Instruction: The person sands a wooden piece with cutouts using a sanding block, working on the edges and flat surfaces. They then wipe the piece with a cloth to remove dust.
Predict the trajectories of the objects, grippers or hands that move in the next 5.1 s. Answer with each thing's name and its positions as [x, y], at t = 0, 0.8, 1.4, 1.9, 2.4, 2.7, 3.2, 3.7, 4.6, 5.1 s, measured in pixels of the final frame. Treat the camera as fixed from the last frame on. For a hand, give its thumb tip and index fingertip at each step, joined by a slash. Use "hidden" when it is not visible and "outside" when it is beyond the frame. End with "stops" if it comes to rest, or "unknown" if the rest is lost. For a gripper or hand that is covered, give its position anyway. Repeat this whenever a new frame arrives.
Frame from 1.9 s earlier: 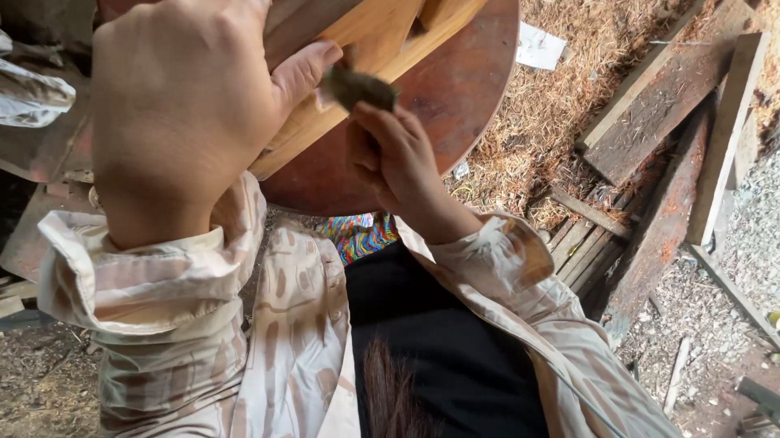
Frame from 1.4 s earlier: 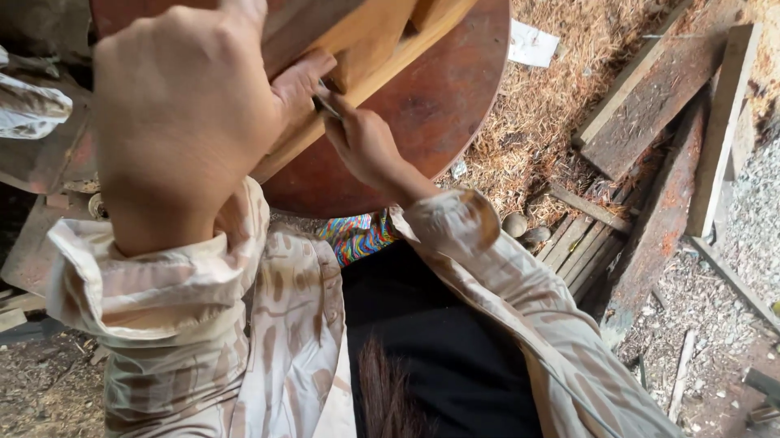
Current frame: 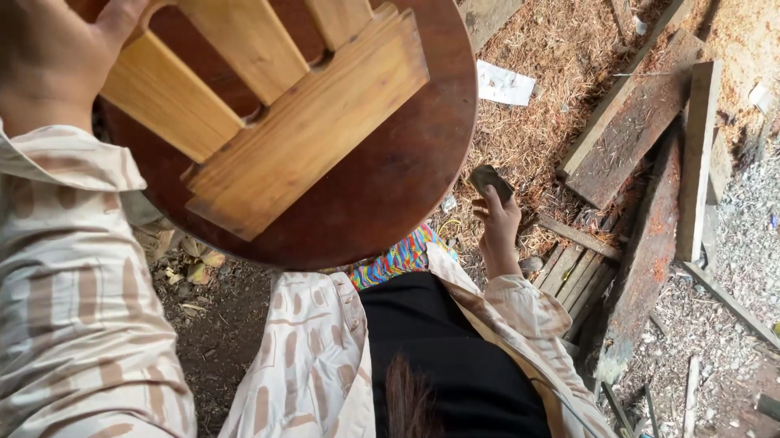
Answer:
wooden piece with cutouts: hidden [287, 112] [313, 133] [317, 131] [312, 134] stops
small dark sanding block: [490, 184] [484, 107] [449, 124] [449, 137] [294, 243] [440, 140] [436, 145] [406, 161] [369, 168] [376, 144]
right hand: [486, 188]/[485, 188] [477, 113]/[480, 107] [448, 125]/[447, 109] [448, 143]/[444, 133] [314, 229]/[307, 217] [423, 145]/[423, 139] [434, 153]/[424, 144] [415, 167]/[405, 155] [387, 158]/[386, 141] [386, 154]/[369, 148]

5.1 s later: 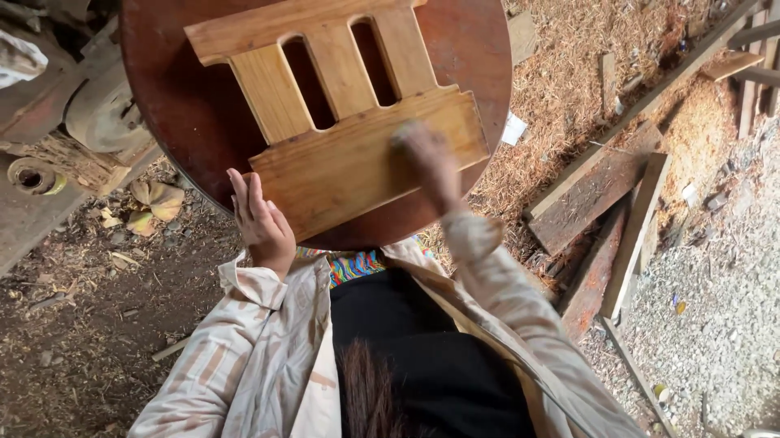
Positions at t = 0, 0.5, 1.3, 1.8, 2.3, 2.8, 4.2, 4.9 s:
small dark sanding block: [407, 137] [402, 134] [303, 163] [335, 185] [326, 176] [349, 152] [419, 154] [294, 170]
left hand: [265, 200]/[254, 173] [266, 199]/[253, 173] [270, 210]/[247, 184] [368, 228]/[367, 185] [361, 223]/[349, 182] [390, 183]/[370, 147] [445, 173]/[425, 144] [334, 157]/[286, 144]
right hand: [414, 151]/[399, 140] [407, 150]/[396, 138] [335, 200]/[303, 168] [437, 133]/[460, 112] [447, 132]/[469, 112] [459, 143]/[480, 121] [472, 147]/[482, 122] [473, 149]/[485, 123]

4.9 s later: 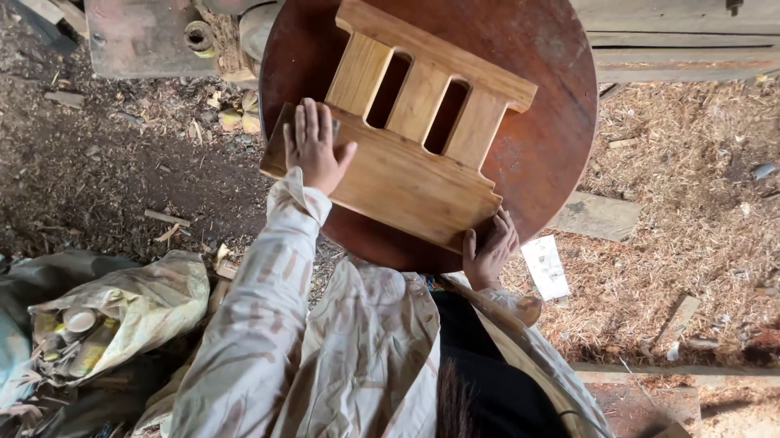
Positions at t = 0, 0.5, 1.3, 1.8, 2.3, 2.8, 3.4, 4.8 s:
small dark sanding block: [322, 129] [306, 114] [312, 114] [318, 122] [311, 124] [319, 149] [400, 192] [352, 185]
left hand: [360, 146]/[331, 106] [350, 131]/[312, 92] [357, 131]/[315, 92] [348, 133]/[313, 98] [343, 141]/[312, 110] [369, 173]/[337, 136] [417, 216]/[402, 173] [359, 213]/[367, 184]

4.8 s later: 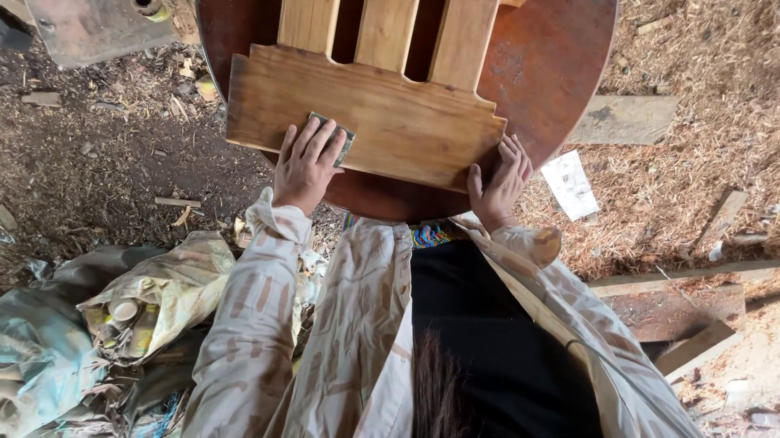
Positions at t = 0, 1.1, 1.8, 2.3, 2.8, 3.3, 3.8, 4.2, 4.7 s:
small dark sanding block: [329, 139] [300, 151] [421, 172] [425, 160] [418, 155] [446, 136] [430, 99] stops
left hand: [345, 169]/[344, 135] [320, 155]/[319, 147] [410, 175]/[425, 167] [424, 175]/[432, 161] [392, 157]/[413, 147] [442, 138]/[448, 128] [436, 101]/[438, 90] [435, 107]/[439, 91] [441, 112]/[445, 97]
right hand: [472, 167]/[498, 146] [473, 171]/[499, 147] [472, 170]/[497, 147] [472, 171]/[497, 146] [474, 172]/[499, 148] [475, 170]/[500, 145] [481, 156]/[502, 144] [477, 154]/[501, 143] [476, 151]/[499, 142]

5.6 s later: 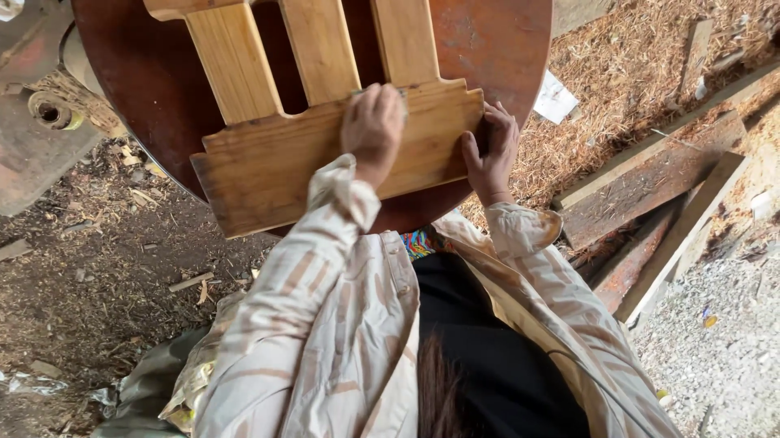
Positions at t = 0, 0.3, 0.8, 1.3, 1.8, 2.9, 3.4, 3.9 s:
small dark sanding block: [380, 105] [352, 119] [379, 110] [424, 106] [440, 91] [446, 104] [447, 117] [433, 120]
left hand: [390, 105]/[393, 95] [367, 120]/[372, 106] [394, 112]/[396, 101] [440, 109]/[441, 97] [457, 97]/[453, 82] [464, 111]/[465, 102] [457, 120]/[457, 111] [445, 130]/[450, 117]
right hand: [464, 134]/[486, 118] [465, 134]/[485, 118] [464, 133]/[484, 117] [472, 132]/[483, 116] [472, 132]/[484, 117] [485, 132]/[484, 118] [490, 134]/[487, 119] [506, 135]/[516, 119]

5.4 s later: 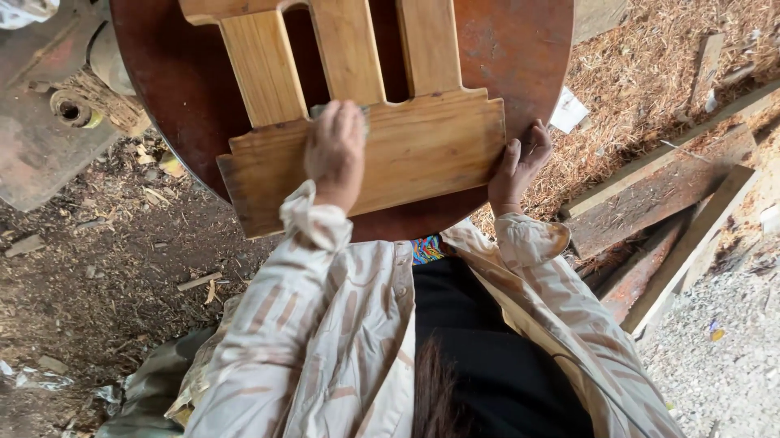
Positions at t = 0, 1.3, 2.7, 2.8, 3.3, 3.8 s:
small dark sanding block: [340, 119] [283, 154] [253, 43] [243, 6] [229, 3] [234, 52]
left hand: [356, 127]/[358, 111] [295, 149]/[289, 136] [269, 42]/[257, 23] [257, 10]/outside [248, 11]/outside [248, 59]/[238, 43]

